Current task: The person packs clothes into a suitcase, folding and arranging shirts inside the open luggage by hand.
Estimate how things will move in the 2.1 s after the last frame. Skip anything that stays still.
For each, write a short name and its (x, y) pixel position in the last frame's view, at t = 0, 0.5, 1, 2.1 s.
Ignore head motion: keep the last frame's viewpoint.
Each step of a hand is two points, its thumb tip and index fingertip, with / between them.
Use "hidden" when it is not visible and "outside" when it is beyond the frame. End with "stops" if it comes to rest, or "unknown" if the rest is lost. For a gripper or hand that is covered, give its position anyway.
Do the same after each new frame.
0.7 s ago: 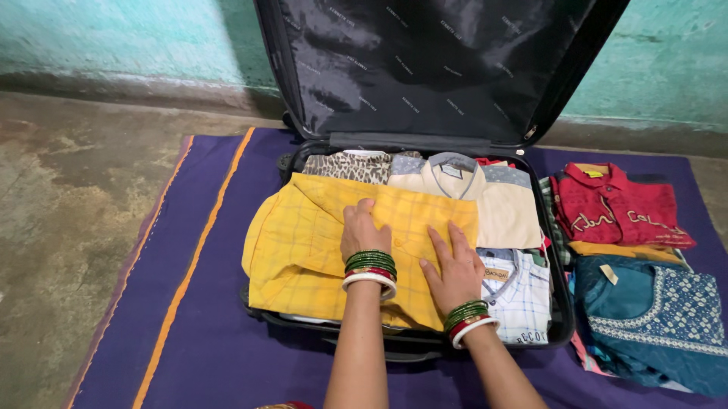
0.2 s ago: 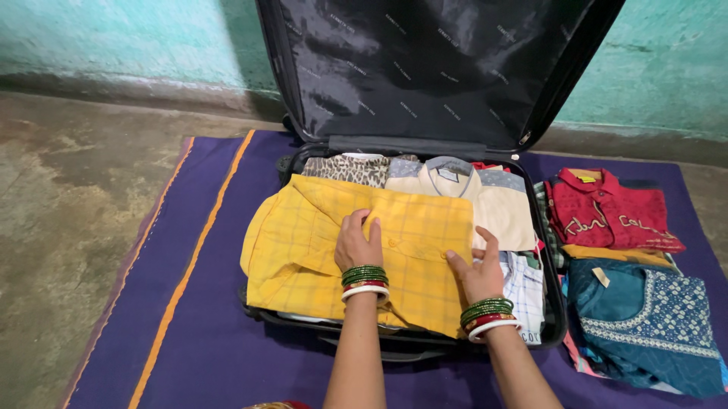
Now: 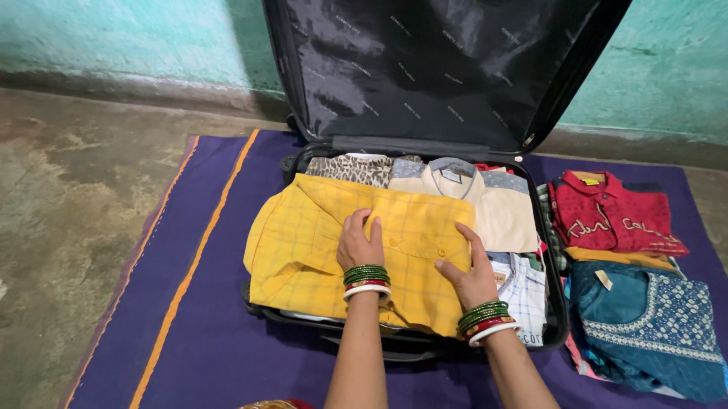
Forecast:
yellow checked shirt: (361, 252) (360, 247) (374, 241) (466, 252)
left hand: (376, 218)/(367, 211) (373, 216)/(365, 211) (387, 211)/(376, 201) (467, 242)/(432, 214)
right hand: (436, 264)/(456, 223) (439, 251)/(440, 215) (455, 237)/(457, 191) (540, 250)/(537, 205)

